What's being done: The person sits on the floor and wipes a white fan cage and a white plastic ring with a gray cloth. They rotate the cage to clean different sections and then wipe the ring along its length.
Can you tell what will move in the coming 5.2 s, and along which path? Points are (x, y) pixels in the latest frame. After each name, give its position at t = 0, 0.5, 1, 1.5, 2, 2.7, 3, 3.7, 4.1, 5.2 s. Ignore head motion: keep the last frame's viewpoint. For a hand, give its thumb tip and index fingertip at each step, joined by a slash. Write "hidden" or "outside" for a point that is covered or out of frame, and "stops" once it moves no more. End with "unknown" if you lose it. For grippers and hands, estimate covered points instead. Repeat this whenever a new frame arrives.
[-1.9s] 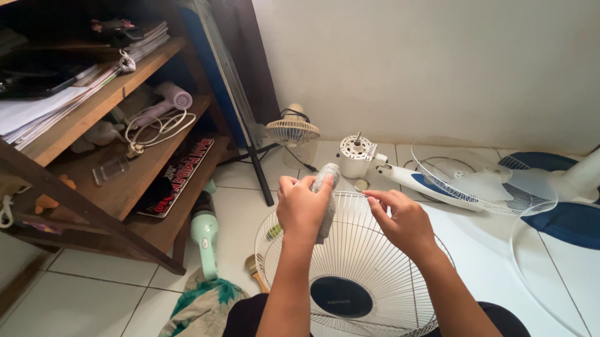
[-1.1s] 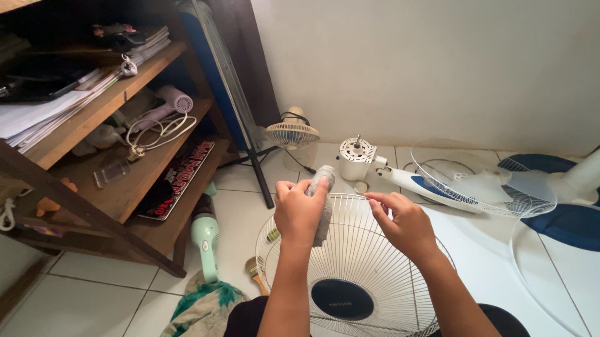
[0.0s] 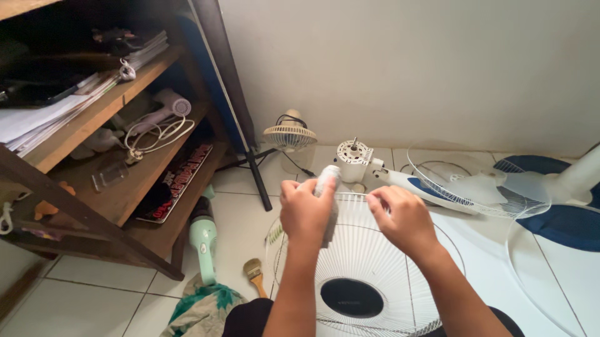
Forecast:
gray cloth: (329, 204) (341, 206) (328, 210) (329, 210) (326, 215) (323, 220) (324, 220) (324, 220) (323, 220) (370, 212)
left hand: (331, 181)/(317, 182) (344, 186)/(329, 185) (329, 188)/(317, 189) (330, 188)/(318, 189) (327, 188)/(316, 194) (326, 189)/(317, 200) (326, 189)/(317, 200) (326, 188)/(317, 199) (326, 188)/(316, 202) (369, 204)/(367, 203)
right hand: (369, 199)/(373, 201) (354, 196)/(364, 202) (366, 192)/(372, 197) (368, 192)/(373, 196) (369, 195)/(374, 199) (372, 196)/(375, 199) (372, 197)/(375, 200) (373, 197)/(376, 199) (372, 196)/(376, 200) (374, 218)/(377, 223)

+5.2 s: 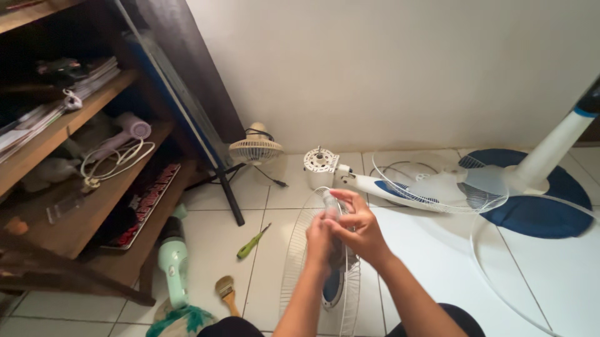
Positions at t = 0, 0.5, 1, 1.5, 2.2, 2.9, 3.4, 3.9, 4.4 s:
white wire fan cage with blue hub: (322, 271) (340, 259) (341, 250) (332, 258) (295, 266) (267, 270) (271, 275) (272, 278) (306, 262)
gray cloth: (333, 220) (348, 222) (356, 216) (328, 219) (302, 225) (288, 218) (288, 239) (284, 245) (310, 265)
left hand: (330, 212)/(330, 211) (350, 219)/(334, 209) (352, 212)/(339, 204) (321, 211)/(307, 210) (296, 214)/(282, 209) (282, 213)/(265, 207) (282, 228)/(264, 224) (280, 232)/(263, 225) (307, 251)/(294, 239)
right hand: (329, 227)/(333, 232) (361, 223)/(351, 193) (363, 212)/(353, 186) (360, 224)/(339, 190) (327, 235)/(305, 200) (291, 230)/(292, 210) (311, 233)/(296, 211) (309, 235)/(305, 211) (352, 227)/(356, 217)

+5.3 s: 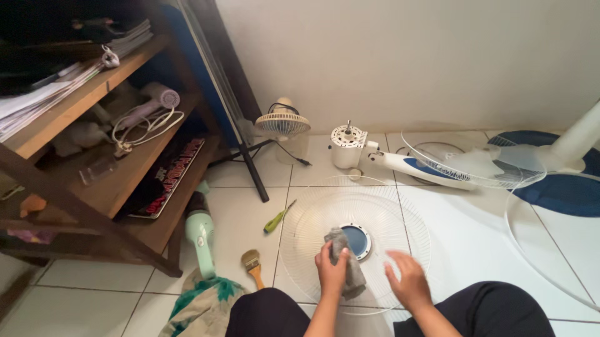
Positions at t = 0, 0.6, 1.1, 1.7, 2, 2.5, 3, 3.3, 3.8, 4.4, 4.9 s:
white wire fan cage with blue hub: (355, 243) (355, 243) (355, 243) (355, 243) (355, 243) (355, 243) (355, 243) (355, 243) (359, 239) (354, 230) (359, 229)
gray cloth: (347, 262) (377, 257) (376, 258) (374, 259) (355, 255) (354, 268) (350, 263) (348, 262) (347, 248) (311, 237) (304, 220)
left hand: (346, 248)/(331, 238) (380, 261)/(351, 240) (377, 259)/(370, 249) (374, 259)/(366, 247) (355, 254)/(343, 243) (353, 265)/(339, 258) (337, 251)/(327, 237) (299, 248)/(283, 237) (289, 244)/(282, 237) (285, 229)/(278, 219) (295, 230)/(289, 219)
right hand: (384, 264)/(388, 249) (390, 268)/(384, 256) (387, 263)/(384, 249) (381, 263)/(383, 253) (375, 282)/(378, 260) (374, 292)/(372, 268) (379, 284)/(374, 272) (363, 269)/(371, 250) (325, 259)/(357, 237) (315, 251)/(307, 231) (307, 233)/(304, 216)

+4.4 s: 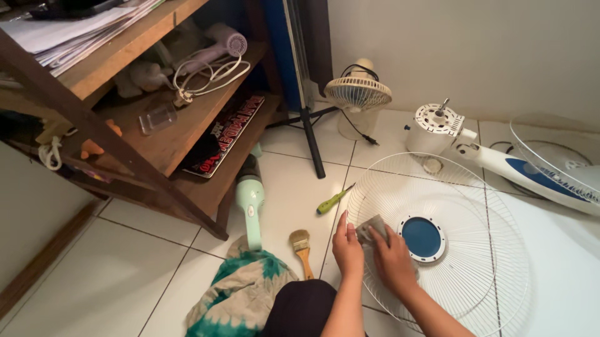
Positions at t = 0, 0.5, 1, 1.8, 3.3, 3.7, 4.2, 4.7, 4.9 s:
white wire fan cage with blue hub: (434, 243) (441, 243) (439, 243) (437, 241) (427, 240) (405, 209) (378, 189) (426, 173) (510, 169)
gray cloth: (377, 236) (373, 215) (370, 211) (403, 230) (402, 252) (451, 251) (453, 270) (472, 282) (472, 282)
left hand: (350, 221)/(343, 207) (361, 225)/(355, 210) (360, 219)/(354, 205) (361, 217)/(355, 205) (353, 219)/(346, 206) (336, 217)/(328, 204) (321, 223)/(309, 211) (348, 212)/(334, 201) (418, 199)/(394, 183)
right hand: (377, 252)/(374, 229) (374, 231)/(375, 211) (370, 227)/(372, 205) (402, 237)/(408, 219) (406, 264)/(407, 244) (448, 254)/(459, 235) (440, 263)/(456, 243) (511, 239)/(490, 234) (586, 261)/(583, 244)

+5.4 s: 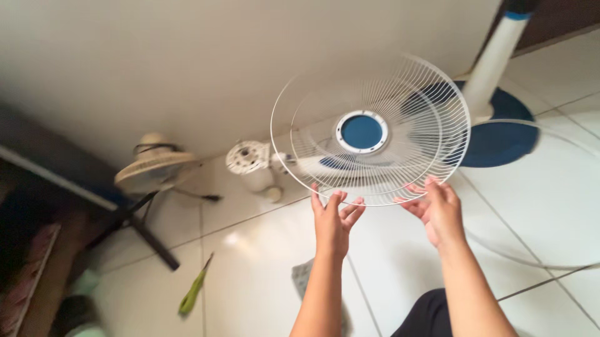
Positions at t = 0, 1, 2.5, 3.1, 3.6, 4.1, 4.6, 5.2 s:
white wire fan cage with blue hub: (367, 131) (292, 119) stops
white plastic ring: (536, 195) (536, 195) (393, 162) (247, 249) (199, 246) (162, 260) (189, 251) (302, 209)
left hand: (337, 193)/(313, 187) (372, 197)/(373, 190) (314, 264)/(311, 250) (175, 324)/(181, 291) (101, 323)/(103, 283) (116, 315)/(137, 281) (132, 309)/(156, 277) (242, 269)/(243, 259)
right hand: (431, 181)/(424, 179) (431, 186)/(427, 179) (374, 205)/(385, 162) (166, 327)/(164, 276) outside/(162, 314) (184, 283)/(180, 249) (55, 253)/(81, 208) (215, 227)/(226, 195)

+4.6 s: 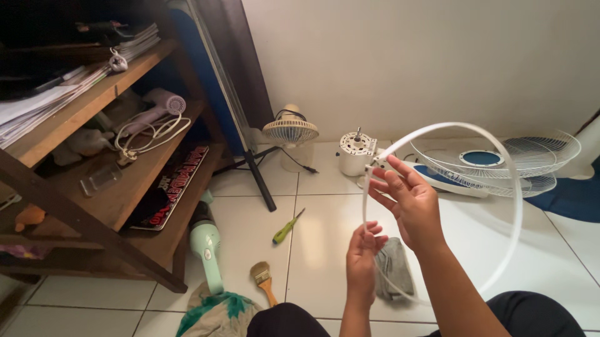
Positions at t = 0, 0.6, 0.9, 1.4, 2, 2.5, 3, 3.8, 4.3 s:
gray cloth: (394, 269) (394, 269) (391, 264) (390, 254) (337, 246) (371, 235) (347, 240) (331, 262) (329, 261)
white plastic ring: (442, 213) (507, 231) (511, 228) (494, 224) (481, 219) (469, 216) (436, 225) (394, 227) (394, 234)
left hand: (366, 233)/(376, 224) (386, 260)/(384, 254) (390, 275)/(375, 259) (409, 285)/(389, 265) (345, 261)/(339, 253) (366, 252)/(368, 232) (355, 242)/(357, 226) (355, 241)/(371, 232) (361, 245)/(371, 236)
right hand: (392, 175)/(388, 160) (427, 213)/(436, 197) (424, 224)/(431, 209) (411, 229)/(415, 215) (407, 230)/(410, 216) (399, 227)/(400, 212) (380, 224)/(379, 209) (355, 220)/(354, 203) (363, 216)/(361, 199)

